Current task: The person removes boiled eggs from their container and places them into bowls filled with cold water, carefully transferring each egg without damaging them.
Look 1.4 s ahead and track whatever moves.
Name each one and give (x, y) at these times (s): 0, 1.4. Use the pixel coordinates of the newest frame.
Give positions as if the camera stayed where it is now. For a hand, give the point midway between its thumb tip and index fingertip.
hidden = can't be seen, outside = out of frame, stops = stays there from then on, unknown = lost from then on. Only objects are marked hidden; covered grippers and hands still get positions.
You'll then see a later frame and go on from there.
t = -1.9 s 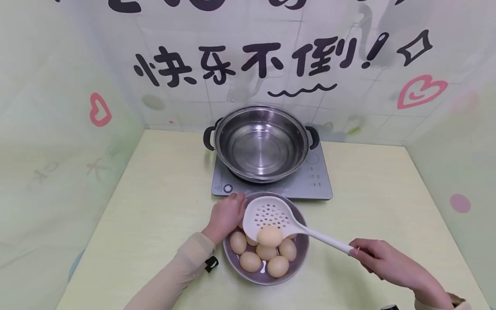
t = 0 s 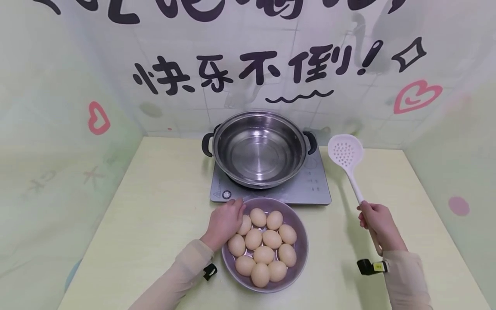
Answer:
white slotted spoon: (350, 171) (338, 171)
right hand: (351, 205) (338, 203)

